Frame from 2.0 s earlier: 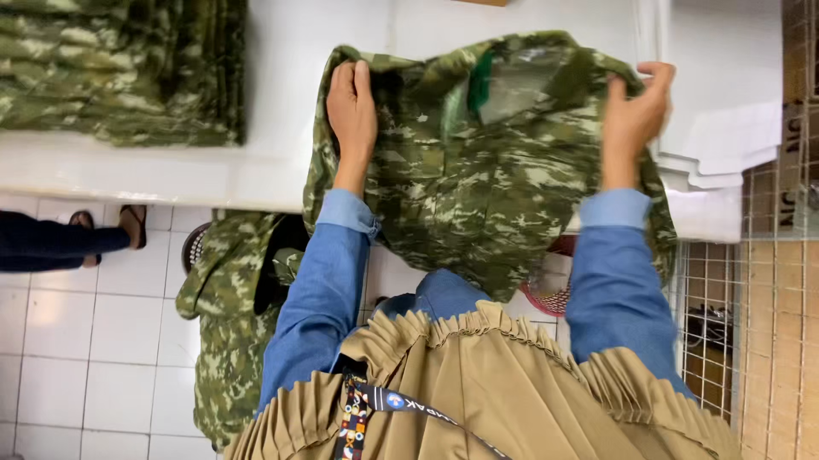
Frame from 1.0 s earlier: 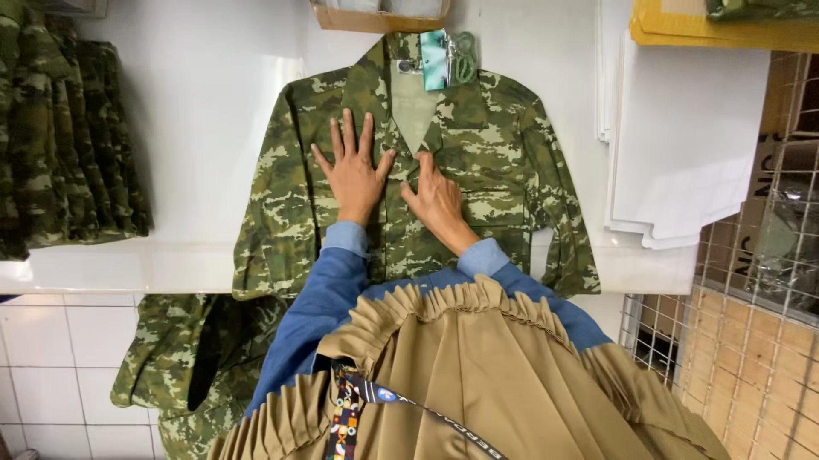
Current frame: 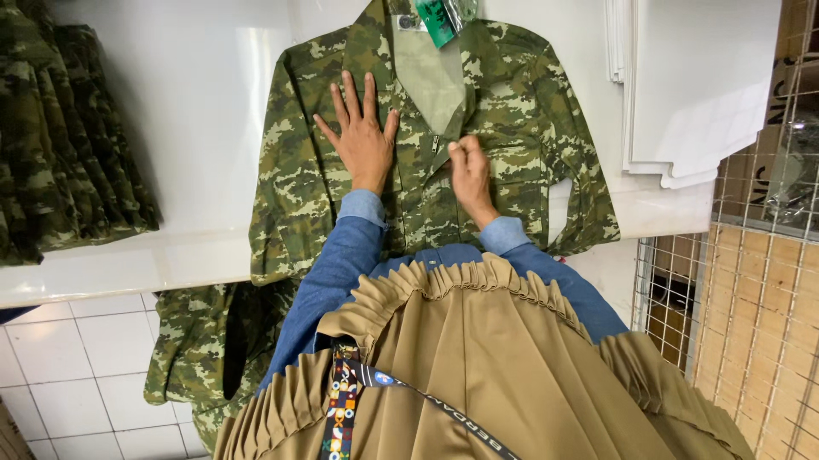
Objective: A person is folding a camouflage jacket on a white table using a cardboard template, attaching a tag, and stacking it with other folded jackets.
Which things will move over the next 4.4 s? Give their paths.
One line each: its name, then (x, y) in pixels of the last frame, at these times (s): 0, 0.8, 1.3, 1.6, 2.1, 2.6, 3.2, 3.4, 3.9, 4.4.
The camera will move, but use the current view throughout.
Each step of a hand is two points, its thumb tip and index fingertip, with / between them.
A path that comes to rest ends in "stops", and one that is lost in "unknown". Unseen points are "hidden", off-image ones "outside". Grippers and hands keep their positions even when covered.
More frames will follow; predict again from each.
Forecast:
camouflage jacket: (416, 179) (436, 201) (567, 416) outside (344, 187) (404, 156) (411, 129) (403, 139) (401, 138) (408, 134)
left hand: (398, 114)/(370, 81) (301, 87)/(299, 86) unknown
right hand: (447, 152)/(445, 161) (521, 100)/(528, 104) (752, 318)/(763, 335) outside (406, 190)/(431, 150) (514, 150)/(526, 132) (535, 37)/outside (540, 40)/outside (542, 38)/outside (523, 101)/(552, 68)

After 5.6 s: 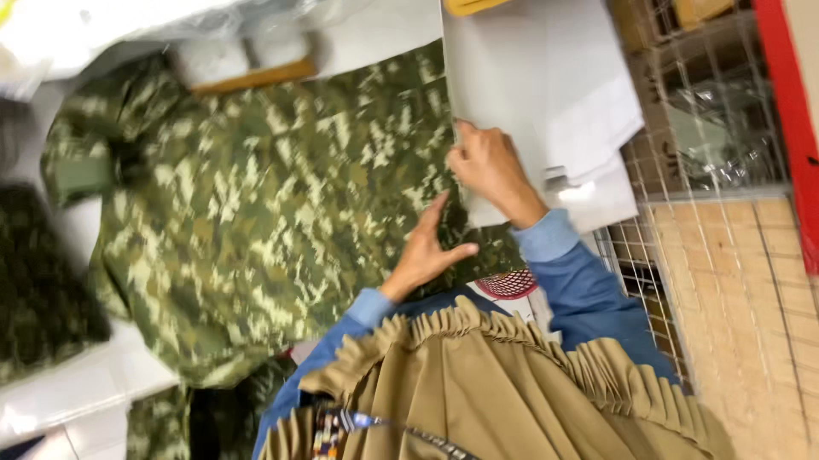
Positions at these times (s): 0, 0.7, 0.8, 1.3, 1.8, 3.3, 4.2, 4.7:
camouflage jacket: (288, 211) (288, 211) (288, 211) (272, 189) (281, 189) (299, 198) stops
white cardboard template: (525, 102) (254, 232) (259, 220) (238, 215) (246, 216) (210, 234) (225, 244) (219, 250)
left hand: (466, 248)/(439, 197) (107, 300)/(139, 290) (78, 320)/(109, 303) (140, 314)/(96, 315) (115, 311)/(109, 303) (194, 254)/(151, 245) (230, 259)/(193, 236) (226, 255)/(195, 233)
right hand: (461, 158)/(466, 146) (316, 206)/(322, 192) (299, 202)/(308, 188) (289, 200)/(300, 188) (293, 197)/(304, 183) (293, 237)/(295, 233) (305, 248)/(303, 239) (186, 211)/(200, 182)

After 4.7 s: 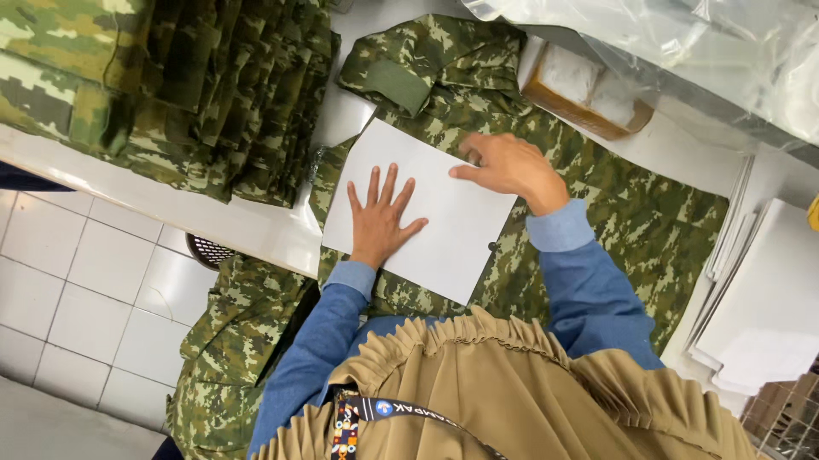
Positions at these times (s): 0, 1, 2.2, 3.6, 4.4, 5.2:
camouflage jacket: (525, 243) (525, 243) (516, 257) (526, 277) (512, 267) (524, 262)
left hand: (429, 224)/(414, 185) (426, 223)/(415, 183) (405, 193)/(393, 182) (469, 233)/(467, 229) (478, 231)/(470, 226) (491, 222)/(474, 225)
right hand: (450, 179)/(465, 158) (397, 145)/(432, 77) (404, 257)/(413, 261) (685, 313)/(672, 325) (565, 252)/(554, 275) (598, 220)/(622, 191)

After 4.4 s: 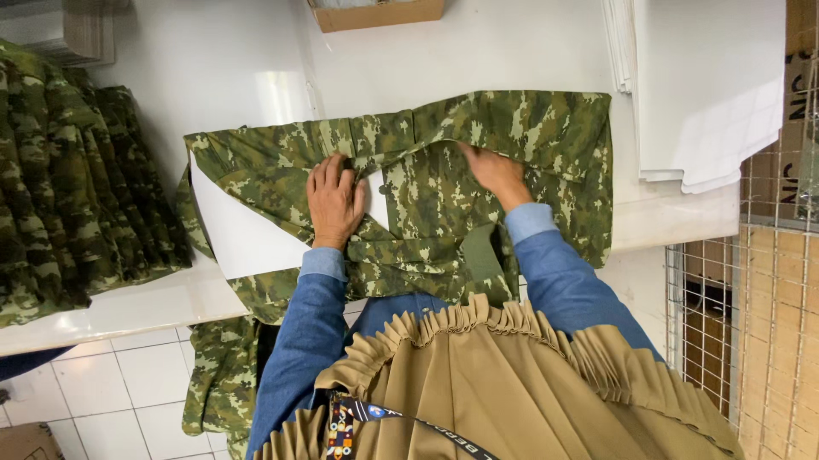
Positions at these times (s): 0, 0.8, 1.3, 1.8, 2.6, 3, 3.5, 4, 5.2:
left hand: (358, 186)/(349, 186) (365, 170)/(352, 183) (302, 223)/(274, 190) (302, 232)/(272, 191) (293, 237)/(313, 226) (297, 209)/(298, 217) (292, 215)/(286, 203) (290, 212)/(283, 201) (284, 250)/(280, 218)
right hand: (457, 154)/(471, 179) (461, 106)/(467, 62) (341, 174)/(321, 143) (475, 268)/(495, 241) (502, 199)/(517, 155) (527, 138)/(542, 133) (490, 164)/(514, 133) (395, 166)/(395, 125) (368, 321)/(399, 310)

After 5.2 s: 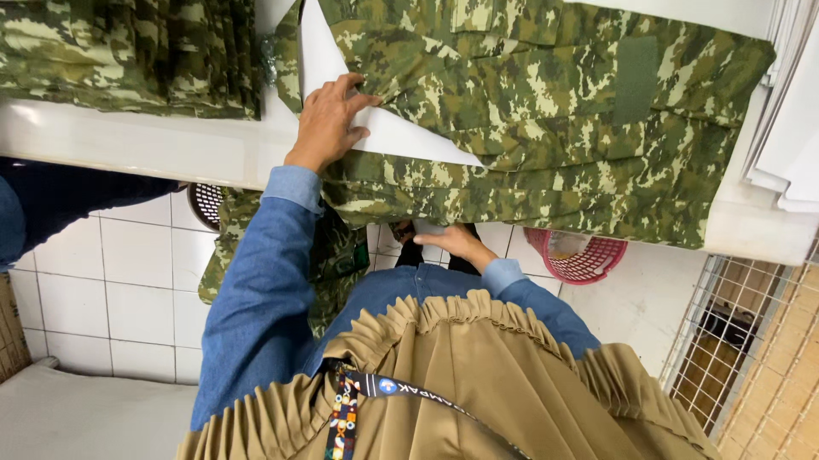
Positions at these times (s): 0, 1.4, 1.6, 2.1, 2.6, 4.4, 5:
camouflage jacket: (512, 121) (513, 84) (532, 81) (519, 92) (519, 105) (488, 83) (506, 92)
left hand: (365, 146)/(376, 109) (332, 128)/(333, 112) (427, 123)/(451, 99) (466, 121)/(460, 109) (443, 115)/(441, 108) (490, 123)/(471, 78) (446, 115)/(432, 107)
right hand: (419, 251)/(450, 251) (467, 126)/(487, 111) (474, 118)/(491, 113) (639, 160)/(651, 153) (675, 130)/(686, 123) unknown

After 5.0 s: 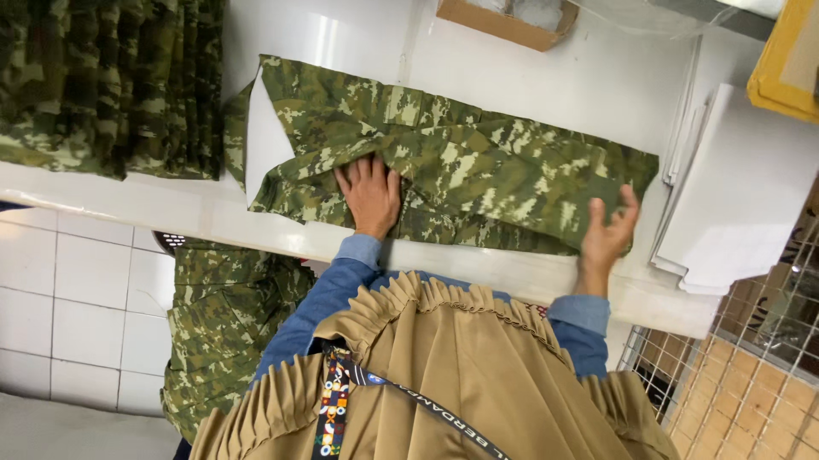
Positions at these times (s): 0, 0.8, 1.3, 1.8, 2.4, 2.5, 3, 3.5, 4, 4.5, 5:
camouflage jacket: (448, 166) (420, 157) (424, 145) (455, 160) (449, 177) (452, 181) (426, 166) (392, 166) (374, 157) stops
small clear plastic clip: hidden hidden hidden hidden hidden hidden hidden (293, 125) (275, 119) (284, 114) (281, 117)
left hand: (395, 181)/(383, 172) (305, 141)/(293, 145) (306, 137)/(296, 119) (310, 124)/(298, 107) (306, 129)/(298, 129) (304, 129)/(298, 130) (301, 127)/(294, 121) (297, 128)/(295, 121) (291, 133)/(279, 117) stops
right hand: (586, 202)/(622, 190) (304, 123)/(314, 122) (301, 127)/(297, 122) (301, 107)/(306, 106) (564, 51)/(567, 42) (660, 44)/(676, 27) (527, 80)/(522, 80) (303, 128)/(305, 127) (286, 120)/(295, 116) (279, 114)/(288, 108) (288, 112)/(290, 114)

